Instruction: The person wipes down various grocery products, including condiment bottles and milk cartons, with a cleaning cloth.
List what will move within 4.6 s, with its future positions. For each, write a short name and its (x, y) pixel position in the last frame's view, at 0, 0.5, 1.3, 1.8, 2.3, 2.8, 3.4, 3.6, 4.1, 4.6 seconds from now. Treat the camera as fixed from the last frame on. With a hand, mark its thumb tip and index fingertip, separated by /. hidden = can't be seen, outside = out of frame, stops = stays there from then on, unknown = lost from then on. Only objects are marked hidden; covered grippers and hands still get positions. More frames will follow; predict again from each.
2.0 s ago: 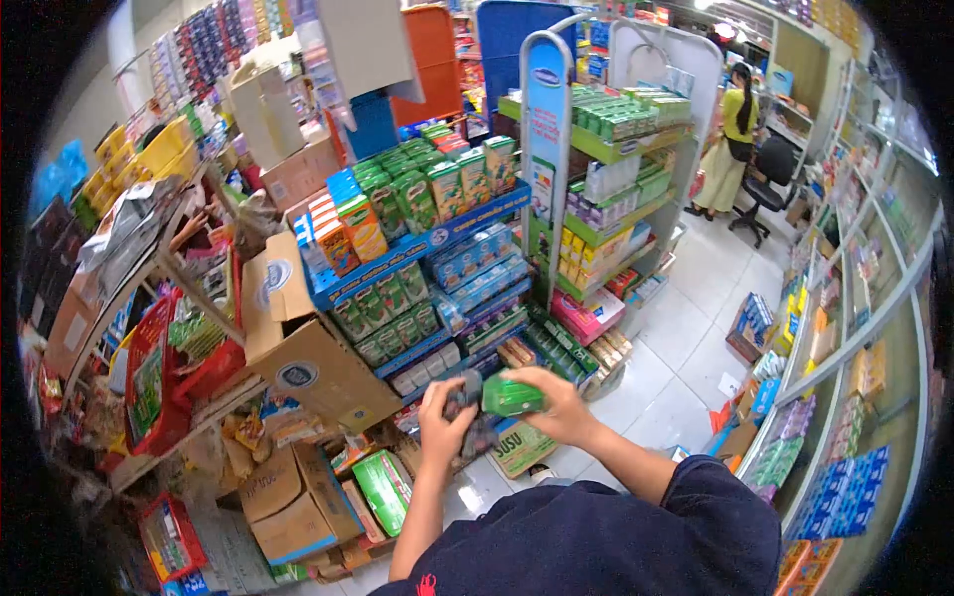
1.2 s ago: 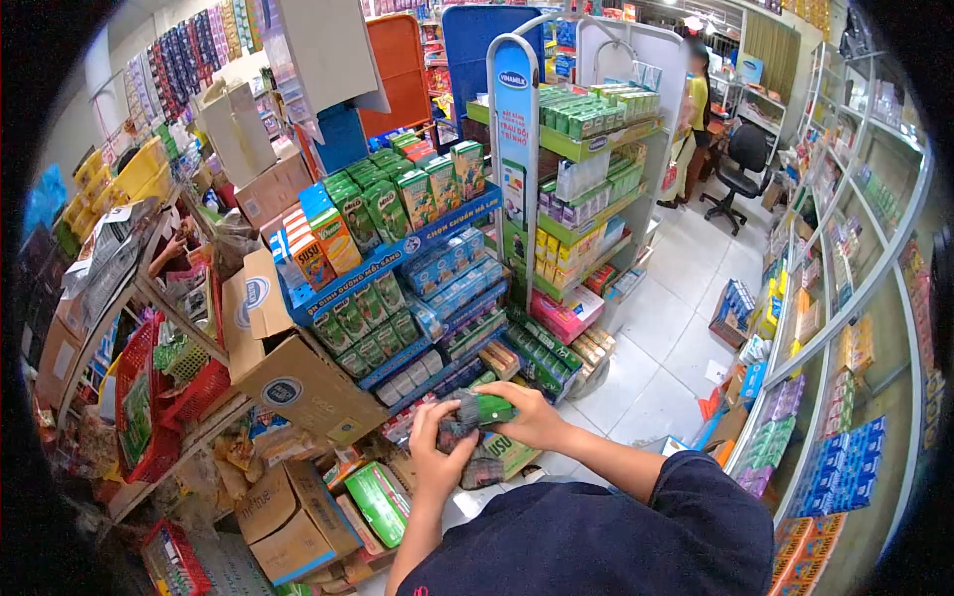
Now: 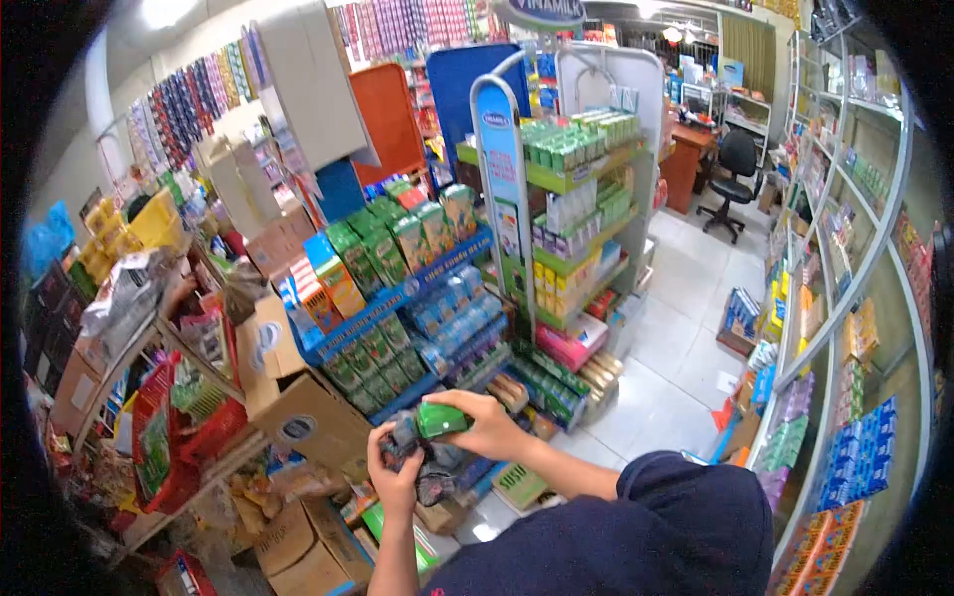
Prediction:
dark gray patterned cleaning cloth: (419, 459) (388, 470) (461, 441) (497, 445) (496, 484) (509, 501) (609, 435) (638, 423) (647, 420) (650, 414)
green Milo drink carton pack: (443, 419) (401, 439) (484, 405) (474, 421) (487, 453) (484, 454) (614, 403) (630, 388) (656, 395) (683, 397)
left hand: (423, 450)/(398, 427) (386, 463)/(360, 441) (471, 448)/(450, 423) (509, 465)/(496, 435) (501, 489)/(485, 469) (504, 502)/(505, 483) (610, 413)/(602, 400) (644, 418)/(640, 402) (649, 401)/(645, 389) (657, 395)/(654, 382)
right hand: (444, 437)/(430, 399) (407, 455)/(385, 423) (480, 428)/(475, 388) (515, 408)/(497, 399) (528, 449)/(513, 439) (514, 456)/(502, 445) (645, 400)/(632, 396) (664, 393)/(653, 390) (688, 390)/(674, 387) (710, 393)/(697, 388)

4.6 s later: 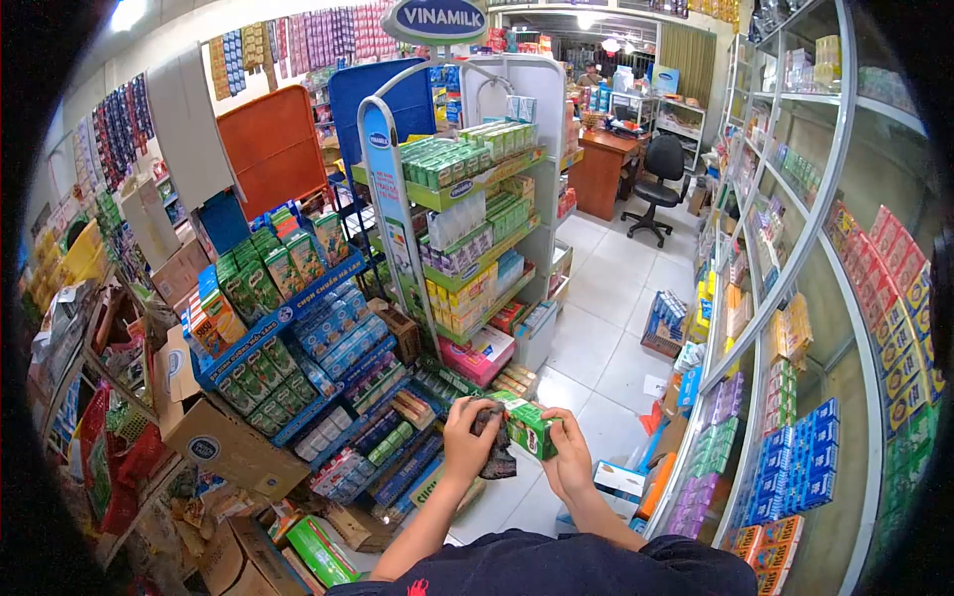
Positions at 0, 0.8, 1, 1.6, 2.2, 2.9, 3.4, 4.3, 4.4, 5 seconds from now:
dark gray patterned cleaning cloth: (493, 441) (554, 458) (538, 452) (542, 463) (527, 459) (457, 422) (475, 427) (512, 448) (524, 451) (498, 428)
green Milo drink carton pack: (525, 425) (538, 410) (532, 416) (527, 412) (506, 408) (495, 413) (495, 406) (513, 397) (515, 394) (527, 408)
left hand: (501, 421)/(495, 407) (562, 455)/(563, 438) (546, 448)/(547, 430) (551, 459)/(553, 444) (526, 451)/(526, 433) (455, 394)/(447, 384) (481, 413)/(477, 398) (522, 438)/(521, 423) (533, 450)/(534, 432) (509, 427)/(507, 410)
right hand: (557, 420)/(545, 414) (574, 406)/(559, 392) (569, 409)/(553, 402) (555, 422)/(541, 401) (541, 420)/(531, 405) (516, 429)/(505, 398) (520, 413)/(507, 386) (538, 407)/(527, 379) (542, 405)/(531, 377) (560, 420)/(541, 385)

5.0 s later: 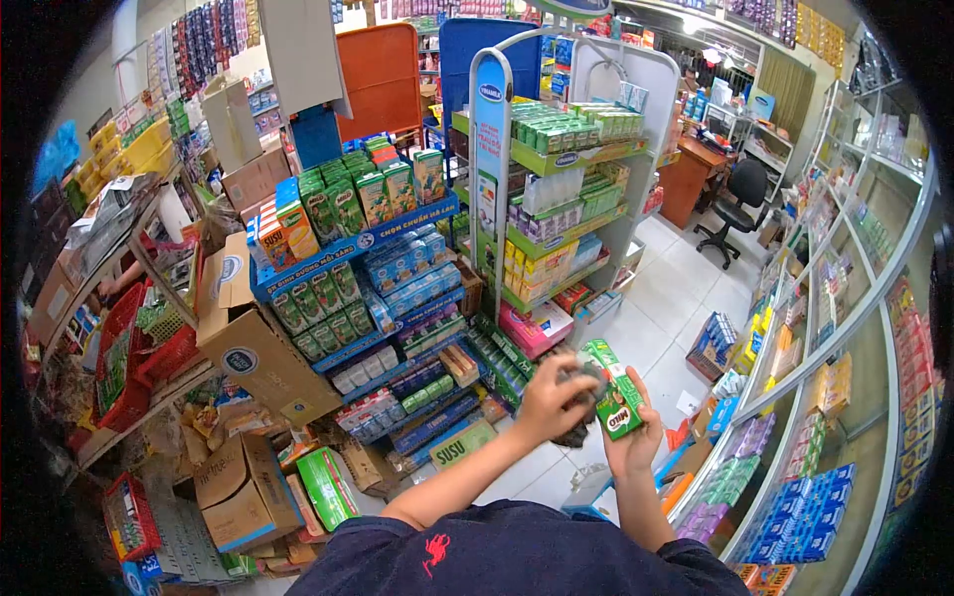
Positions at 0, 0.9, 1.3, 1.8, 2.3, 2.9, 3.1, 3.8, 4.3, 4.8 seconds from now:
dark gray patterned cleaning cloth: (578, 402) (553, 421) (574, 446) (594, 456) (587, 472) (610, 486) (581, 457) (585, 458) (516, 440) (507, 454)
green Milo drink carton pack: (611, 389) (575, 394) (584, 383) (602, 386) (603, 404) (610, 422) (609, 432) (623, 436) (588, 421) (553, 430)
left hand: (588, 404)/(595, 385) (557, 414)/(566, 398) (581, 432)/(588, 415) (593, 442)/(605, 427) (593, 451)/(605, 435) (611, 477)/(629, 464) (582, 433)/(594, 419) (610, 434)/(617, 418) (524, 396)/(523, 388) (514, 433)/(503, 420)
right hand: (643, 407)/(628, 369) (608, 408)/(596, 367) (618, 399)/(606, 362) (632, 402)/(617, 368) (631, 426)/(619, 389) (645, 431)/(628, 402) (636, 446)/(623, 408) (644, 432)/(631, 418) (635, 412)/(610, 409) (582, 413)/(563, 413)

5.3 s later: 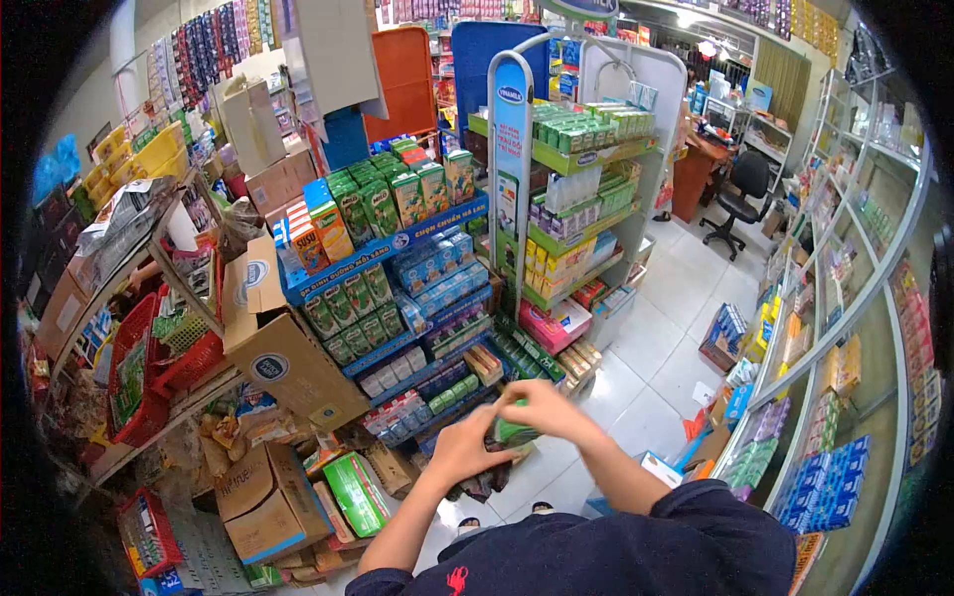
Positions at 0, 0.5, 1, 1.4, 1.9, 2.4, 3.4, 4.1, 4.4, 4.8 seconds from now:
dark gray patterned cleaning cloth: (484, 472) (446, 468) (468, 442) (434, 376) (511, 382) (568, 367) (514, 406) (511, 328) (497, 322) (417, 304)
green Milo drink carton pack: (516, 422) (426, 418) (433, 370) (433, 408) (502, 405) (548, 415) (455, 384) (350, 207) (354, 213) (358, 218)
left hand: (520, 452)/(501, 404) (435, 420)/(430, 414) (420, 381)/(431, 376) (402, 392)/(433, 387) (482, 374)/(506, 373) (530, 384)/(545, 386) (466, 389)/(434, 372) (361, 209)/(336, 185) (361, 210)/(342, 184) (416, 309)/(397, 270)
right hand: (505, 411)/(506, 407) (447, 468)/(452, 433) (482, 459)/(473, 425) (463, 390)/(432, 356) (525, 402)/(517, 370) (577, 380)/(578, 355) (509, 381)/(494, 389) (517, 307)/(498, 315) (501, 303)/(487, 312) (419, 282)/(406, 295)

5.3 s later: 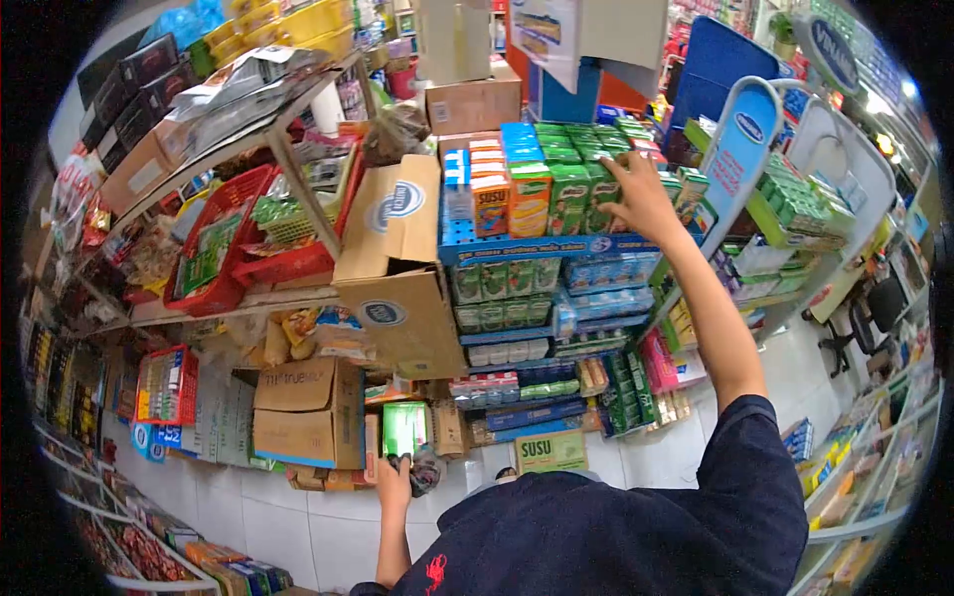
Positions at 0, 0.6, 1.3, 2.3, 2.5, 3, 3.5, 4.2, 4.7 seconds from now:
dark gray patterned cleaning cloth: (417, 472) (455, 437) (729, 505) (727, 545) (712, 536) (697, 536) (754, 518) (722, 547) (692, 538)
green Milo drink carton pack: (604, 197) (667, 248) (719, 493) (760, 493) (728, 512) (722, 488) (781, 470) (766, 488) (768, 490)
left hand: (408, 461)/(392, 461) (431, 434)/(405, 420) (747, 479)/(746, 468) (758, 505)/(759, 497) (743, 494)/(740, 488) (722, 492)/(716, 482) (768, 483)/(765, 476) (749, 504)/(746, 497) (719, 493)/(718, 487)
right hand: (607, 206)/(608, 157) (663, 272)/(684, 228) (752, 474)/(750, 448) (787, 488)/(785, 464) (760, 501)/(759, 471) (756, 484)/(755, 459) (786, 494)/(804, 447) (767, 521)/(787, 462) (779, 510)/(806, 468)

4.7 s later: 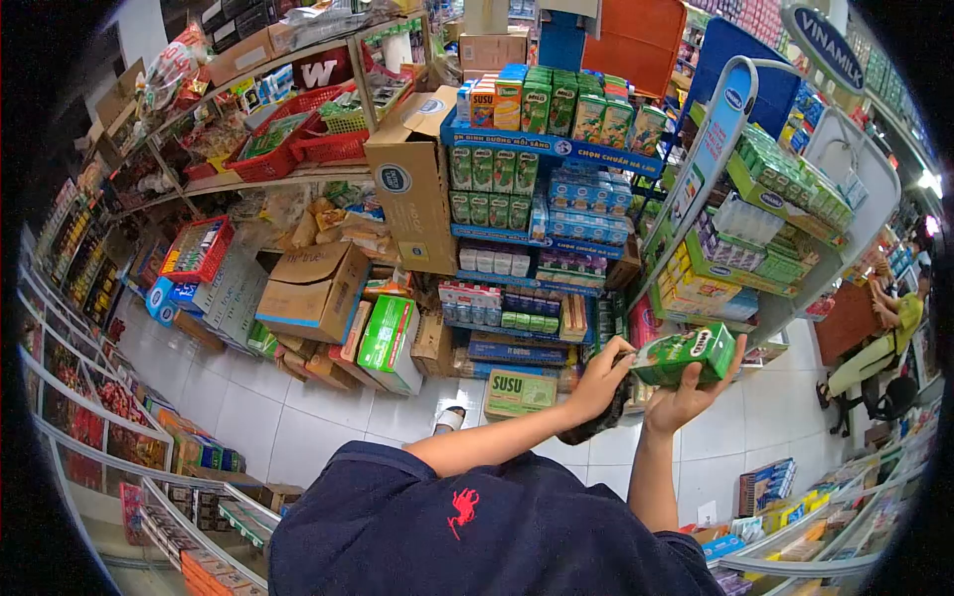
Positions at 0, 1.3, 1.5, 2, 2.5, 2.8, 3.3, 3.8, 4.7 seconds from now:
dark gray patterned cleaning cloth: (599, 410) (581, 370) (594, 320) (538, 360) (402, 300) (265, 176) (323, 212) (343, 193) (438, 199)
green Milo drink carton pack: (686, 356) (640, 357) (613, 356) (604, 335) (544, 271) (538, 151) (553, 85) (544, 95) (558, 91)
left hand: (631, 355)/(633, 354) (583, 364)/(587, 354) (605, 343)/(609, 321) (572, 301)/(580, 283) (393, 231)/(380, 199) (227, 169)/(213, 155) (300, 187)/(301, 179) (322, 170)/(326, 163) (426, 186)/(432, 183)
right hand: (691, 359)/(733, 335) (658, 352)/(661, 337) (634, 336)/(629, 324) (611, 313)/(613, 289) (558, 244)/(555, 228) (552, 143)/(564, 137) (558, 68)/(587, 60) (546, 66)/(570, 71) (600, 103)/(604, 81)

